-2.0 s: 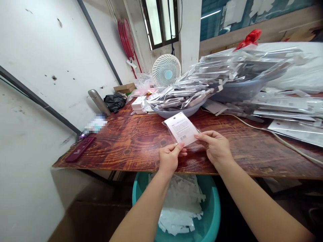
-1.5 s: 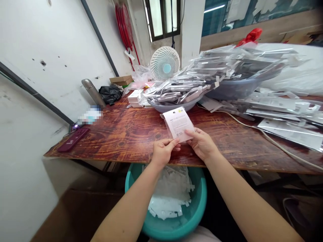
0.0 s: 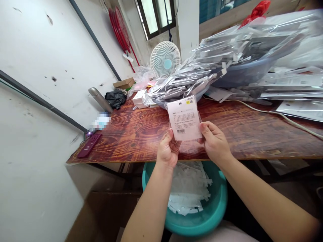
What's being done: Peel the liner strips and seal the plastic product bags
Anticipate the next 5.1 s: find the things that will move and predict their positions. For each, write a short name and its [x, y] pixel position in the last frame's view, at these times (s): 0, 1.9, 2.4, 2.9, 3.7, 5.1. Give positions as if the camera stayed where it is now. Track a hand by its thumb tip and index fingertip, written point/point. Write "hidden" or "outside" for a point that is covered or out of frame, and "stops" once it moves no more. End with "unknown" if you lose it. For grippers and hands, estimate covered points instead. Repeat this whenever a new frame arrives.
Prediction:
clear product bag with printed card: hidden hidden hidden [274, 82] [201, 144] [194, 142]
thin white liner strip: hidden hidden hidden hidden [201, 112] [191, 118]
right hand: [201, 124]/[199, 132] [208, 179]/[200, 171] outside [308, 62]/[306, 67] [204, 122]/[204, 123] [191, 124]/[193, 126]

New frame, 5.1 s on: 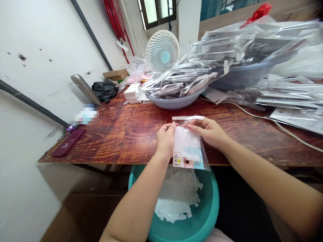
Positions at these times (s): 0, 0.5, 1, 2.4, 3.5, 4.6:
clear product bag with printed card: [188, 146] [189, 144] [187, 136] [192, 164] [187, 135] [177, 121]
thin white liner strip: [188, 118] [187, 119] [186, 113] [201, 179] [196, 149] [186, 139]
left hand: [177, 123]/[176, 126] [178, 123]/[175, 125] [176, 117]/[175, 118] [192, 190]/[181, 195] [189, 159]/[189, 165] [178, 144]/[182, 152]
right hand: [187, 126]/[188, 128] [188, 125]/[189, 125] [192, 117]/[194, 116] [211, 183]/[216, 180] [209, 151]/[221, 144] [182, 144]/[182, 144]

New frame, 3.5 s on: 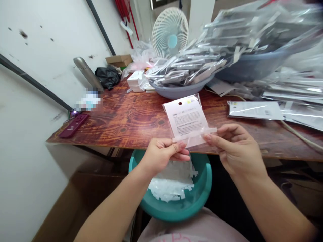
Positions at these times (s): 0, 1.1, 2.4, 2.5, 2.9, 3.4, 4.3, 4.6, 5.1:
clear product bag with printed card: [187, 121] [179, 109] [180, 107] [177, 107] [175, 105] [175, 103] [174, 105] [171, 105] [175, 106]
thin white liner strip: [195, 134] [186, 126] [270, 135] [240, 143] [175, 159] hidden hidden hidden hidden
left hand: [188, 143]/[187, 149] [178, 131]/[181, 138] [180, 126]/[181, 130] [180, 125]/[180, 128] [179, 123]/[178, 126] [178, 122]/[177, 127] [178, 122]/[178, 126] [176, 121]/[178, 125] [175, 121]/[178, 119]
right hand: [207, 136]/[220, 131] [182, 131]/[182, 131] [253, 114]/[271, 117] unknown

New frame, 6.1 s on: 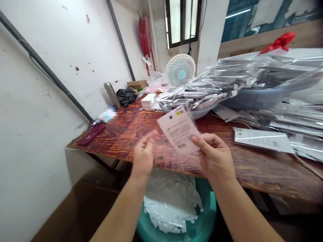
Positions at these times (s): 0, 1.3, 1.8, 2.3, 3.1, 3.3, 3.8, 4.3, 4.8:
clear product bag with printed card: [181, 131] [185, 175] hidden hidden hidden hidden hidden hidden hidden
clear product bag with printed card: [262, 140] [262, 140] [264, 138] [232, 148] [206, 154] [202, 150] [196, 149] [200, 147] [198, 169]
thin white liner strip: hidden hidden hidden hidden [208, 123] [201, 120] [197, 125] [213, 155] [201, 182]
left hand: [160, 136]/[159, 131] [193, 165]/[191, 159] unknown
right hand: [194, 139]/[203, 142] [193, 141]/[194, 154] [285, 151]/[268, 142] [256, 139]/[243, 148] [220, 130]/[219, 129] [213, 127]/[212, 129] [201, 126]/[205, 132] [219, 155]/[216, 156] [217, 187]/[218, 192]

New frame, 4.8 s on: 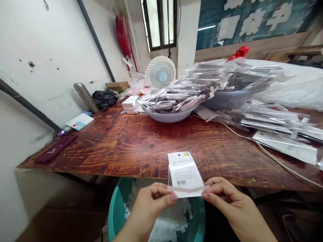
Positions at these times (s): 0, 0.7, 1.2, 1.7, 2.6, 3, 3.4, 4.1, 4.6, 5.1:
clear product bag with printed card: [185, 174] [185, 173] [178, 171] [175, 160] [176, 145] [180, 143] [169, 140] [175, 141] [160, 141] [162, 140]
thin white liner strip: [188, 190] [186, 185] [182, 188] [181, 175] [181, 157] [175, 169] [176, 164] [187, 158] [168, 209] hidden
left hand: [178, 195]/[175, 196] [177, 193]/[170, 201] [178, 197]/[180, 191] [173, 180]/[178, 187] [179, 159]/[179, 165] [171, 166]/[177, 176] [170, 167]/[175, 177] [172, 163]/[176, 170] [168, 157]/[169, 161] [167, 156]/[168, 160]
right hand: [205, 192]/[206, 197] [199, 190]/[205, 197] [198, 190]/[208, 200] [195, 177]/[205, 184] [189, 155]/[198, 151] [179, 167]/[176, 171] [173, 164]/[175, 168] [196, 160]/[198, 162] [171, 205]/[169, 210] [191, 156]/[193, 143]

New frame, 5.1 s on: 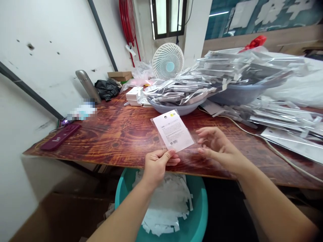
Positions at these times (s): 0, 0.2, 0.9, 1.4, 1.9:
clear product bag with printed card: [173, 132] [174, 130] [175, 131] [176, 133] [180, 142]
left hand: [176, 149]/[176, 153] [176, 150]/[176, 153] [177, 149]/[178, 153] [174, 148]/[174, 158] [178, 150]/[182, 149]
right hand: [201, 149]/[203, 137] [194, 148]/[198, 143] [191, 144]/[196, 143] [188, 146]/[194, 146] [188, 153]/[194, 153]

